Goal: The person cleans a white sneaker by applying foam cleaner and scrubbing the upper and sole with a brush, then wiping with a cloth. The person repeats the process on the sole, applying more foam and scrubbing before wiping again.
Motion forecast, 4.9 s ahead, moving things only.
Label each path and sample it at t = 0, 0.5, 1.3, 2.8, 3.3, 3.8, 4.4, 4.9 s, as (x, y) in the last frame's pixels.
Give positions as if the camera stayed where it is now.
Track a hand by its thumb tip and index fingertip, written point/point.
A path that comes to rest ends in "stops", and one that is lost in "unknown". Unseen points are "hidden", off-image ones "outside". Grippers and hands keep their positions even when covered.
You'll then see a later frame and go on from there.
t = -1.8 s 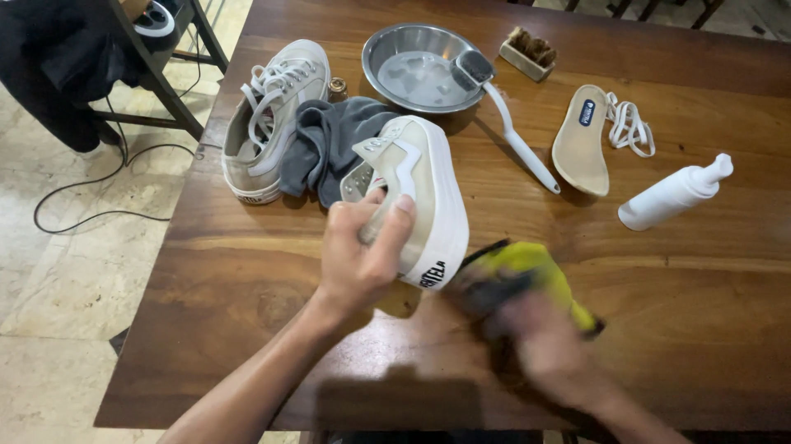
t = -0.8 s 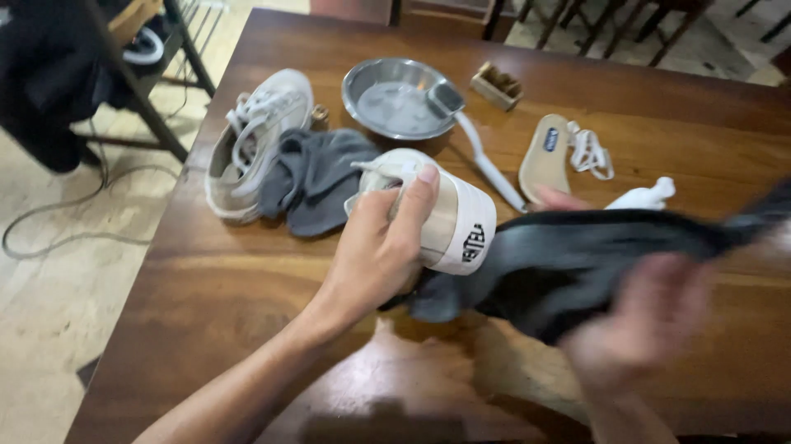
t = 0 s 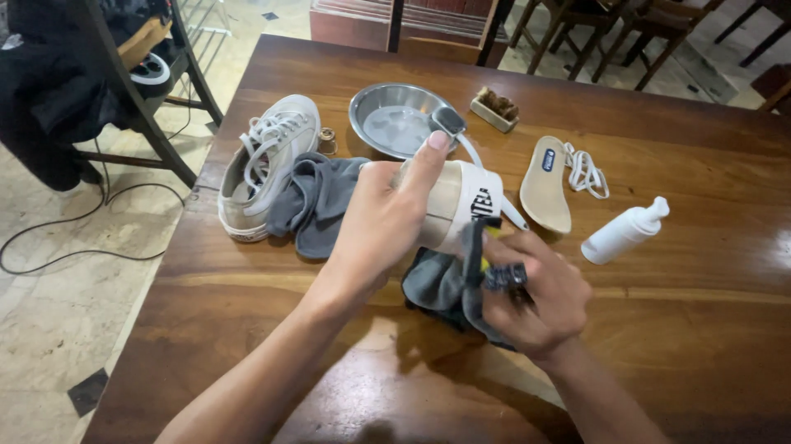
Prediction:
unlaced beige and white sneaker: (447, 203) (472, 216) (468, 277) (348, 263) (390, 255) (410, 248) (435, 263) (425, 270)
gray and yellow cloth: (451, 286) (513, 292) (667, 318) (510, 292) (513, 289) (514, 296) stops
black toothbrush: (507, 276) (596, 223) (575, 341) (452, 259) (446, 258) (478, 257) stops
left hand: (445, 135)/(426, 209) (515, 208)/(501, 236) (505, 211)/(447, 251) (355, 298)/(325, 320) (401, 240)/(387, 274) (422, 220)/(403, 272) (476, 205)/(423, 234) (488, 228)/(426, 242)
right hand: (499, 264)/(491, 247) (548, 217)/(552, 217) (525, 297)/(541, 304) (458, 262)/(454, 251) (462, 259)/(453, 246) (463, 258)/(456, 234) (476, 236)/(478, 208) (448, 292)/(464, 221)

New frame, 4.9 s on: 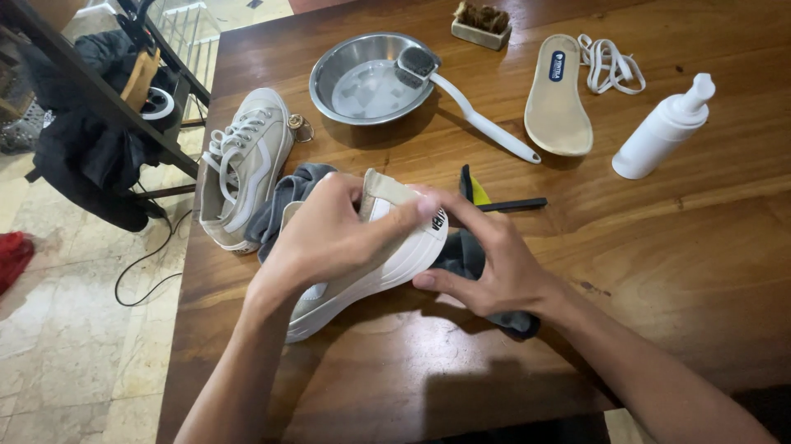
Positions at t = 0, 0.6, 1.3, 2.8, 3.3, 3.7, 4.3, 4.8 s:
unlaced beige and white sneaker: (377, 265) (356, 233) (393, 302) (392, 329) (374, 338) (376, 341) (380, 339) (388, 329)
white foam pump bottle: (662, 130) (662, 130) (662, 130) (617, 110) (434, 274) (436, 277) (440, 267) (604, 132)
left hand: (435, 199)/(366, 236) (336, 321)/(316, 185) (381, 276)/(407, 222) (376, 267)/(408, 272) (377, 254)/(416, 271) (379, 251)/(414, 279) (386, 253)/(411, 285) (375, 245)/(418, 267)
right hand: (415, 279)/(418, 194) (418, 248)/(420, 191) (443, 188)/(451, 188) (595, 119)/(656, 48) (397, 332)/(376, 264) (396, 327)/(378, 271) (397, 310)/(388, 256) (581, 103)/(613, 70)

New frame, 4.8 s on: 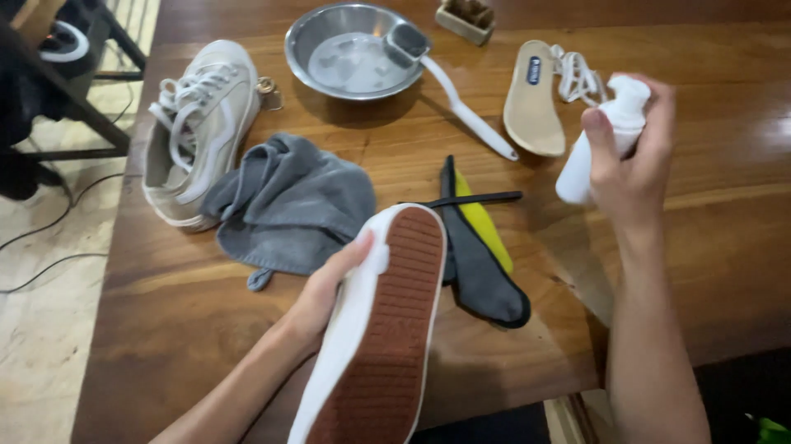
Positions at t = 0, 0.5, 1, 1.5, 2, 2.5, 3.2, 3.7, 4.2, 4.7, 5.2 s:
unlaced beige and white sneaker: (377, 327) (378, 323) (370, 332) (371, 334) (372, 343) (358, 345) (361, 344) (363, 352) (364, 342) (376, 322) (369, 332)
black toothbrush: (467, 200) (467, 200) (455, 209) (473, 210) (459, 202) (448, 228) (462, 173) (463, 169) (417, 19) (421, 39) (425, 58)
right hand: (589, 111)/(620, 83) (619, 103)/(656, 103) (439, 215)/(431, 210) (428, 230)/(426, 231) (391, 238)/(406, 251) (400, 253)/(394, 265) (395, 217)/(388, 234) (390, 227)/(388, 244) (433, 30)/(421, 32) (372, 63)/(370, 70) (420, 64)/(398, 62)

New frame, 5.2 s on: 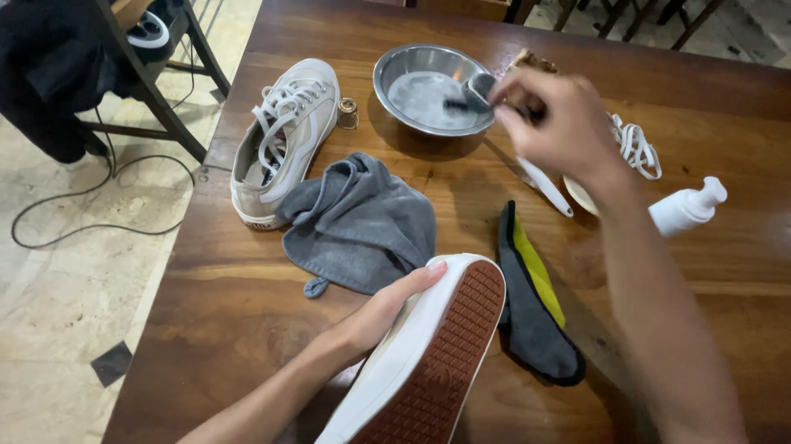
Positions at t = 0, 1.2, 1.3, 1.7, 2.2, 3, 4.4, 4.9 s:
unlaced beige and white sneaker: (420, 355) (397, 365) (410, 363) (397, 366) (402, 365) (399, 365) (395, 368) (403, 365)
black toothbrush: (501, 107) (512, 280) (541, 238) (510, 285) (532, 256) (537, 242) (515, 276) (551, 231)
right hand: (510, 116)/(490, 110) (476, 295)/(476, 303) (489, 278)/(490, 279) (483, 299)/(482, 301) (483, 284)/(484, 285) (487, 278)/(490, 285) (463, 302)/(484, 295) (489, 253)/(504, 271)

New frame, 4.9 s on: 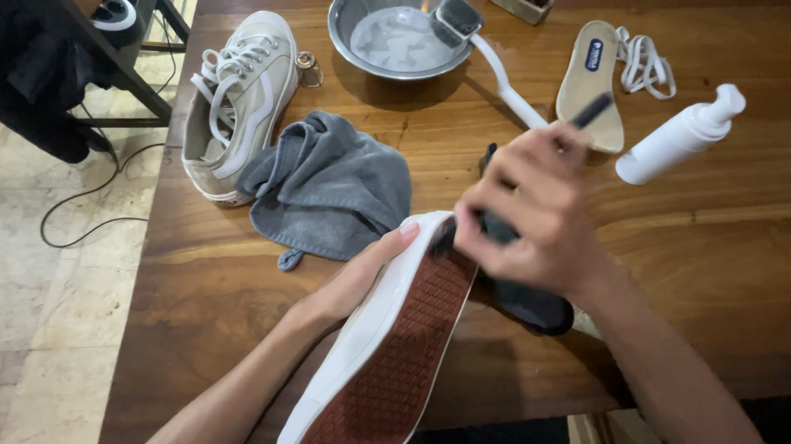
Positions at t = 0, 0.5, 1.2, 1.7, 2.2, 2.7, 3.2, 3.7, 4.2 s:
black toothbrush: (519, 176) (471, 238) (468, 228) (538, 154) (483, 214) (519, 162) (478, 216) (505, 178) (494, 185)
right hand: (453, 210)/(471, 228) (430, 251)/(459, 273) (411, 235)/(452, 259) (458, 157)/(482, 197) (425, 213)/(456, 239) (439, 168)/(468, 200) (414, 212)/(452, 247) (430, 178)/(465, 215) (422, 200)/(455, 230)

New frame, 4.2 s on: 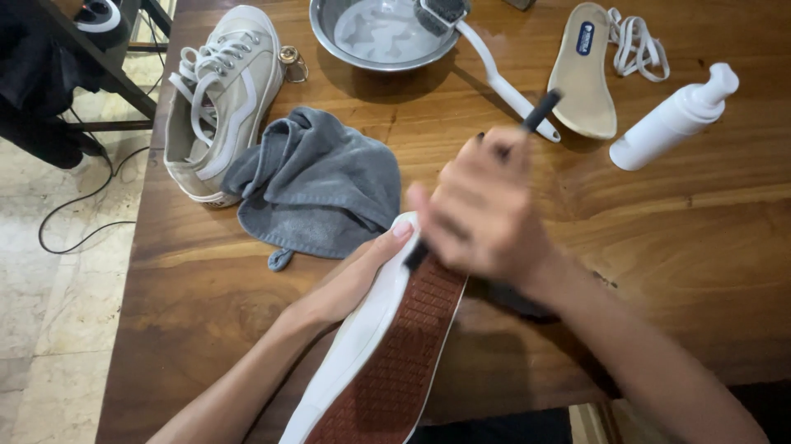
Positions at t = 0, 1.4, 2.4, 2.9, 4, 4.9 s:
black toothbrush: (482, 180) (470, 207) (517, 142) (456, 216) (483, 175) (454, 226)
left hand: (404, 221)/(445, 230) (404, 223)/(436, 231) (405, 223)/(433, 250) (397, 218)/(426, 242) (405, 221)/(440, 226) (408, 222)/(432, 244)
right hand: (409, 198)/(443, 227) (405, 208)/(439, 240) (435, 144)/(469, 190) (395, 222)/(424, 247) (408, 191)/(434, 222) (391, 227)/(431, 261)

